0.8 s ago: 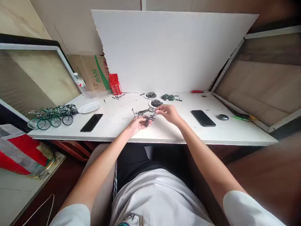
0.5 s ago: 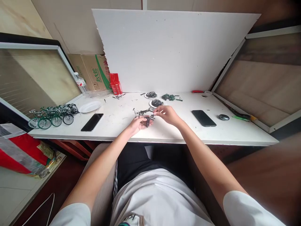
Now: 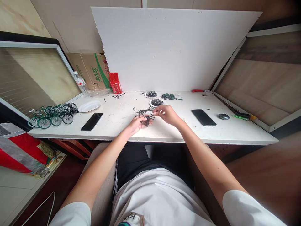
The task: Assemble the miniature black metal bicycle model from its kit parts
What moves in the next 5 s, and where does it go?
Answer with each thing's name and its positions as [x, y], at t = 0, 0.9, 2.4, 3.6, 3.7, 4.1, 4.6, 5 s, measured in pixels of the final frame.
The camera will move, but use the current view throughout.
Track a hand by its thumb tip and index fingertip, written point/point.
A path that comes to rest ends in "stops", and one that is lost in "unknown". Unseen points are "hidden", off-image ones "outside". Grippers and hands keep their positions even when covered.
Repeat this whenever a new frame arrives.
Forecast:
miniature black metal bicycle model: [144, 116] [141, 115] [141, 115] [139, 113] stops
tiny silver screwdriver: [153, 114] [150, 117] [149, 118] stops
left hand: [147, 119]/[149, 117] [145, 117]/[146, 114] [147, 118]/[146, 115] [144, 116]/[144, 114] stops
right hand: [153, 113]/[153, 114] [152, 114]/[151, 116] [150, 116]/[152, 118] [149, 117]/[151, 119] [148, 119]/[149, 118] [149, 118]/[149, 120] [149, 117]/[149, 122] [149, 118]/[149, 117]

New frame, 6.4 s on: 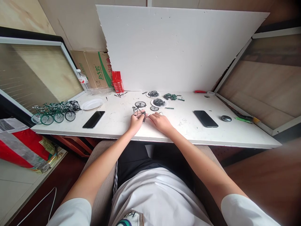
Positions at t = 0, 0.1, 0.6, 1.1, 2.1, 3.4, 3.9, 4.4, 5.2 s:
right hand: [149, 119]/[149, 119] [149, 119]/[149, 119] [150, 113]/[149, 121] [148, 115]/[148, 118] [149, 113]/[149, 122] [150, 115]/[149, 120] [149, 116]/[149, 122] stops

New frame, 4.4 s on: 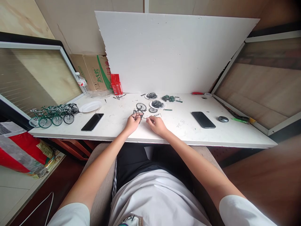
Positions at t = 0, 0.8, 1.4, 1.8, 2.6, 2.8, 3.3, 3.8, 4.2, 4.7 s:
right hand: [147, 118]/[147, 124] [147, 119]/[147, 124] [147, 119]/[147, 124] [147, 120]/[147, 125] [149, 117]/[148, 117] [146, 118]/[146, 120] stops

